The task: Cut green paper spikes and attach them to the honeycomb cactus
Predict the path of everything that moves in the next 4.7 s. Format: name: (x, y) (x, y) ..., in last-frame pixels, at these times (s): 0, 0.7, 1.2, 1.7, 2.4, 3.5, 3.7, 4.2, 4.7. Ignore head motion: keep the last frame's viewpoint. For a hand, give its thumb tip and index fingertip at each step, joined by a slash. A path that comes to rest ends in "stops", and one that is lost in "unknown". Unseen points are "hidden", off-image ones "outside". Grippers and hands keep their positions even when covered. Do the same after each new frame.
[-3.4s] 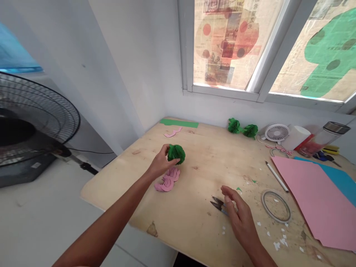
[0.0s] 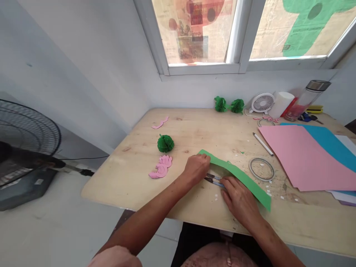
long green paper strip: (236, 173) (240, 167) (235, 161) (234, 191) (231, 188) stops
blue-handled thread snips: (218, 182) (219, 189) (229, 202) (228, 203) (231, 196) (239, 198) (237, 193) (232, 189) (228, 186)
small green leaf-shaped paper piece: (189, 133) (217, 162) (213, 164) (215, 161) (216, 161) (216, 163) (215, 167) (215, 175) (219, 178)
left hand: (206, 164)/(208, 167) (206, 163)/(209, 164) (200, 165)/(202, 164) (201, 183)/(203, 182) (209, 161)/(212, 160) (215, 165)/(215, 168) (217, 171)/(217, 173) (217, 177)/(215, 179) (223, 184)/(216, 178)
right hand: (224, 189)/(219, 184) (228, 195)/(221, 188) (237, 212)/(228, 200) (235, 213)/(227, 199) (236, 202)/(232, 191) (243, 196)/(234, 186) (236, 192)/(231, 181) (234, 185)/(227, 194) (230, 190)/(224, 183)

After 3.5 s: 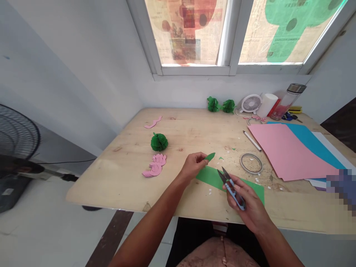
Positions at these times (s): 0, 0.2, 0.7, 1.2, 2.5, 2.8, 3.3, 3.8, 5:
blue-handled thread snips: (231, 188) (229, 185) (225, 181) (221, 179) (220, 180) (220, 179) (220, 179) (219, 179) (217, 177)
small green leaf-shaped paper piece: (210, 157) (209, 161) (209, 167) (212, 169) (214, 172) (214, 172) (213, 172) (213, 172) (208, 173)
left hand: (209, 160)/(209, 163) (210, 165)/(210, 167) (211, 169)/(209, 172) (216, 175)/(210, 171) (216, 178)/(210, 168) (214, 178)/(209, 170) (212, 173)/(208, 176) (212, 174)/(209, 176) (207, 173)/(202, 174)
right hand: (234, 185)/(226, 177) (228, 182)/(224, 173) (226, 176)/(220, 185) (223, 181)/(217, 176) (222, 182)/(216, 179) (222, 182)/(217, 178) (221, 182)/(216, 179) stops

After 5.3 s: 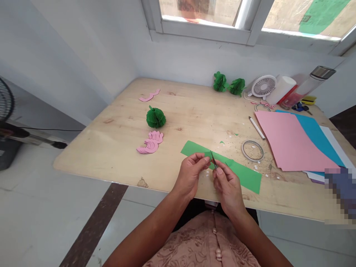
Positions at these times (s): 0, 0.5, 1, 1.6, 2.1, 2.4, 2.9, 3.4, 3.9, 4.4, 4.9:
blue-handled thread snips: (215, 163) (216, 163) (216, 163) (216, 163) (215, 165) (215, 165) (213, 167) (213, 168) (214, 169) (214, 172) (215, 172)
left hand: (212, 159)/(206, 159) (214, 160)/(208, 160) (213, 159)/(207, 160) (213, 160)/(207, 160) (212, 160)/(206, 161) (209, 159)/(203, 159) (207, 155)/(202, 155) (206, 154)/(201, 155) (208, 160)/(203, 159) (209, 163)/(205, 161) (211, 163)/(206, 162)
right hand: (217, 168)/(213, 162) (218, 168)/(214, 162) (217, 169)/(214, 161) (217, 169)/(213, 162) (216, 171)/(213, 163) (216, 171)/(212, 164) (214, 173)/(210, 167) (214, 173)/(210, 168) (214, 173)/(210, 166) (215, 175)/(210, 168) (216, 175)/(211, 169)

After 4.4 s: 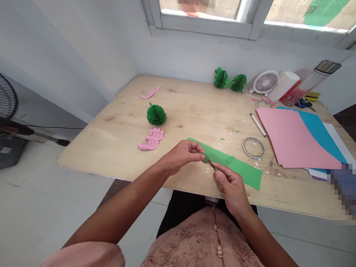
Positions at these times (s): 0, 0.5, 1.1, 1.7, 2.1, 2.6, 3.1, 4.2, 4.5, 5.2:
blue-handled thread snips: (215, 168) (215, 168) (216, 166) (216, 166) (219, 164) (217, 169) (216, 169) (216, 169) (216, 170) (255, 178)
right hand: (215, 172)/(211, 165) (216, 171)/(211, 165) (217, 171)/(212, 164) (217, 171)/(212, 164) (220, 169)/(217, 162) (219, 173)/(214, 169) (220, 172)/(212, 169) (218, 171)/(212, 168) (218, 172)/(212, 169) (250, 179)/(249, 170)

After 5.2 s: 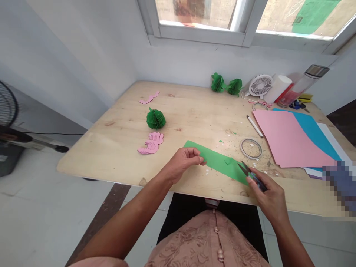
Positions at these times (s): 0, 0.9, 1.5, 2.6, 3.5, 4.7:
green honeycomb paper cactus: (156, 119) (156, 119) (156, 119) (157, 119) (171, 126) (201, 162)
blue-handled thread snips: (253, 177) (260, 175) (265, 181) stops
small green leaf-shaped paper piece: (204, 162) (209, 162) (206, 165) (203, 156) (210, 150) (216, 154)
left hand: (206, 160)/(200, 159) (211, 165)/(207, 162) (203, 168)/(205, 170) (156, 124)/(156, 108) (174, 133)/(172, 122) (208, 174)/(204, 154)
right hand: (248, 179)/(248, 170) (257, 175)/(257, 166) (209, 165)/(209, 170) (203, 156)/(206, 160) (211, 150)/(212, 154) (220, 156)/(219, 159)

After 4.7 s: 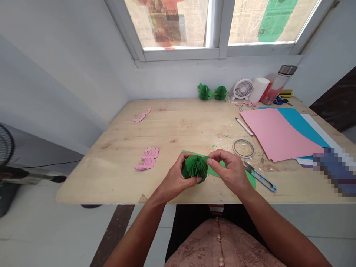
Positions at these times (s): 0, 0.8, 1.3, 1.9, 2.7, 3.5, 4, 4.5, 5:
green honeycomb paper cactus: (195, 168) (194, 168) (196, 165) (195, 163) (195, 164) (182, 158) (185, 137) stops
small green leaf-shaped paper piece: (205, 159) (203, 157) (202, 152) (203, 151) (202, 151) (186, 148) (189, 128) stops
left hand: (201, 179)/(196, 161) (201, 177)/(197, 161) (203, 171)/(201, 157) (202, 169)/(197, 152) (201, 169)/(196, 154) (187, 163)/(179, 149) (190, 143)/(181, 131) (189, 145)/(179, 130) (205, 173)/(203, 167)
right hand: (208, 160)/(208, 163) (208, 160)/(205, 158) (207, 162)/(204, 157) (207, 159)/(204, 156) (212, 160)/(209, 156) (225, 166)/(223, 166) (227, 162)/(222, 163) (228, 159)/(223, 162) (211, 168)/(204, 169)

